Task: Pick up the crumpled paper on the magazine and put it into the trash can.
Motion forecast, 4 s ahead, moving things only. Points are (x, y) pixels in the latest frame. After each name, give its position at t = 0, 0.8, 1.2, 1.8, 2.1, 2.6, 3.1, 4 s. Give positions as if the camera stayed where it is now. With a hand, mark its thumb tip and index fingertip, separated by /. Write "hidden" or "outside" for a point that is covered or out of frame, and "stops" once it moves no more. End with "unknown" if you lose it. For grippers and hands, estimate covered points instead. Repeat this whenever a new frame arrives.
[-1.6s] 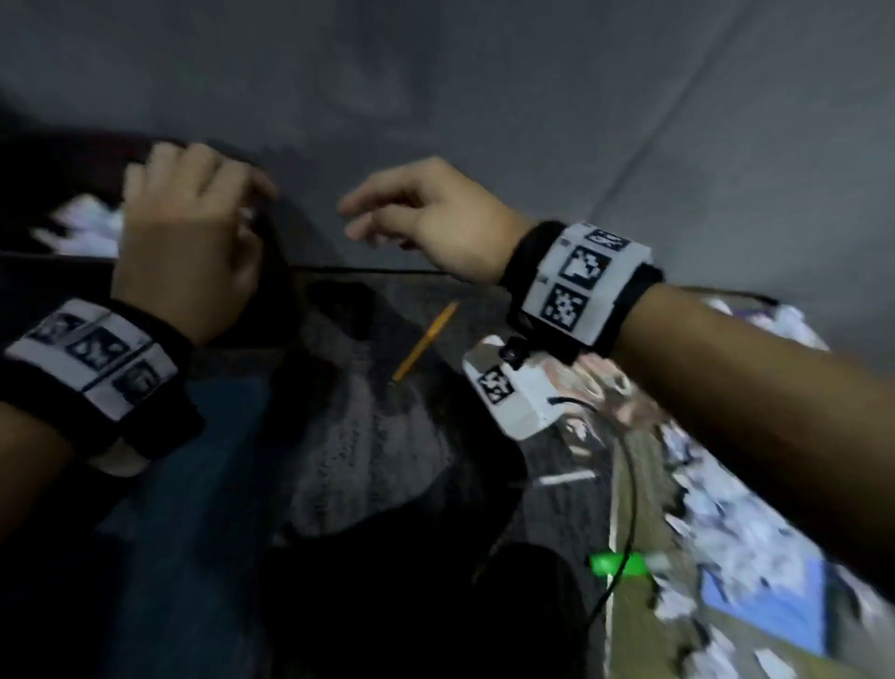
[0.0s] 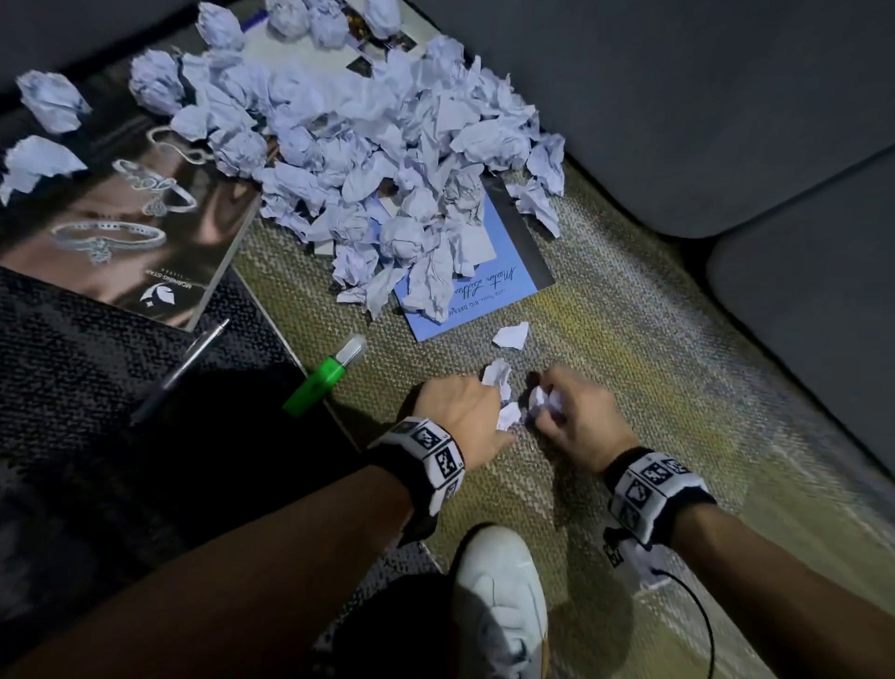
large bunch of crumpled white paper: (422, 263) (436, 236) (427, 234) (441, 251) (439, 241) (410, 244) (408, 238) (389, 80)
left hand: (513, 428)/(478, 407) (439, 286)/(422, 290) (464, 303)/(430, 250) (461, 310)/(440, 237) (433, 287)/(440, 207) (386, 329)/(393, 195) (393, 288)/(403, 210) (341, 140)/(331, 78)
right hand: (538, 413)/(544, 396) (492, 253)/(497, 237) (441, 220)/(440, 210) (439, 295)/(437, 200) (435, 282)/(442, 224) (448, 278)/(444, 220) (422, 257)/(411, 193) (445, 107)/(453, 73)

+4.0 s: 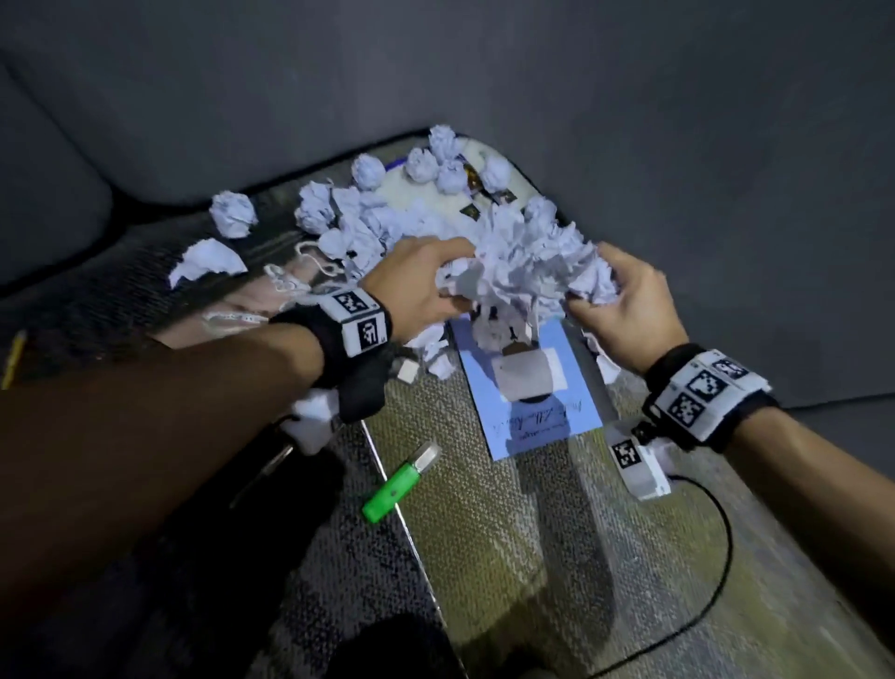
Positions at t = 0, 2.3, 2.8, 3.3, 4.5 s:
large bunch of crumpled white paper: (524, 266) outside outside outside outside

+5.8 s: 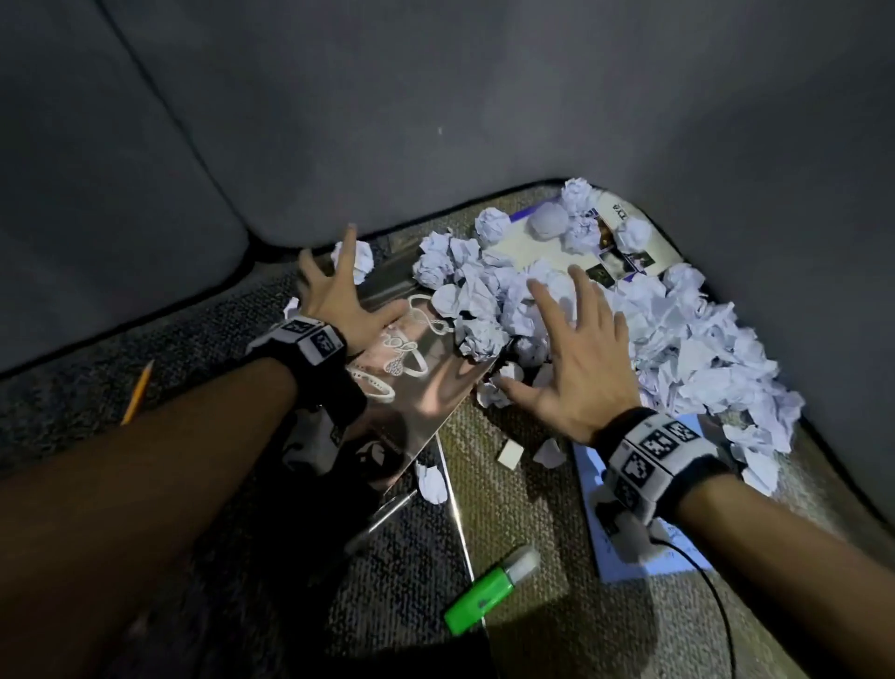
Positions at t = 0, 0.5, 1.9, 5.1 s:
bunch of crumpled paper balls and scraps: (524, 308) (540, 310) (547, 293) hidden
left hand: (407, 306)/(354, 231) (399, 242)/(379, 256) (495, 283)/(472, 271) outside
right hand: (492, 378)/(532, 288) (510, 340)/(553, 275) (582, 328)/(598, 293) unknown

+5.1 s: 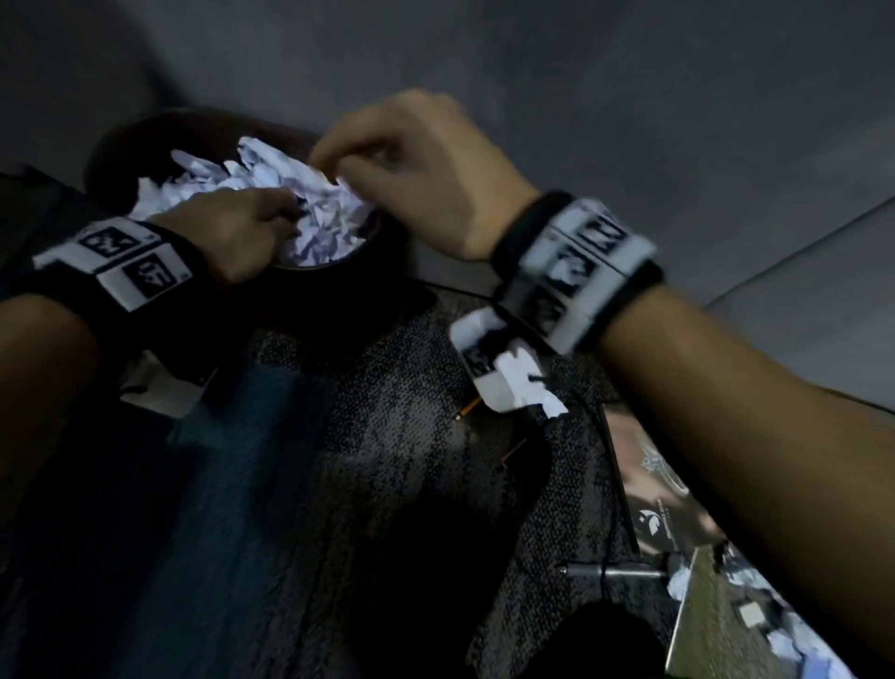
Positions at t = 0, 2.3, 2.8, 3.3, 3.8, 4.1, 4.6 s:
bunch of crumpled paper balls and scraps: (273, 196) (292, 231) (275, 212) (304, 225) (302, 213) stops
handful of crumpled paper balls: (773, 579) (773, 579) (773, 579) (773, 579) (773, 579) (773, 579) (748, 566)
left hand: (295, 220)/(290, 218) (241, 204)/(235, 232) (243, 211)/(238, 236) (232, 206)/(230, 216) (541, 324)/(570, 312) (646, 375)/(671, 363) (759, 453)/(758, 451)
right hand: (338, 151)/(318, 163) (273, 211)/(290, 212) (302, 263)/(287, 266) (309, 145)/(296, 196) (792, 522)/(765, 514) (852, 595)/(838, 584) (738, 573)/(754, 537)

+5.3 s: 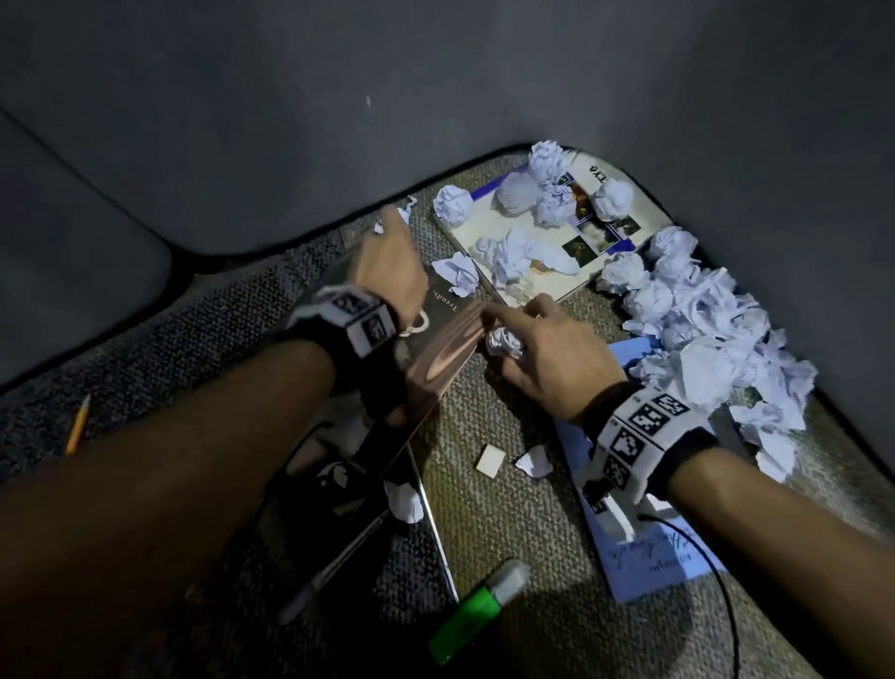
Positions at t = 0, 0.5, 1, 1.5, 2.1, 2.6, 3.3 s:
small wad of crumpled white paper: (396, 218) (407, 193) (431, 173) (457, 150) (469, 222) (451, 254) outside
handful of crumpled paper balls: (505, 342) (505, 367) (539, 300) (502, 275) (558, 284) (549, 285) hidden
left hand: (401, 257)/(403, 234) (411, 215)/(400, 208) (480, 278)/(455, 247) (463, 157)/(450, 150) (479, 234)/(466, 212) (481, 262)/(464, 283) unknown
right hand: (504, 361)/(489, 306) (510, 394)/(496, 338) (520, 329)/(532, 266) (490, 299)/(489, 259) (537, 300)/(533, 278) (522, 300)/(529, 309) unknown

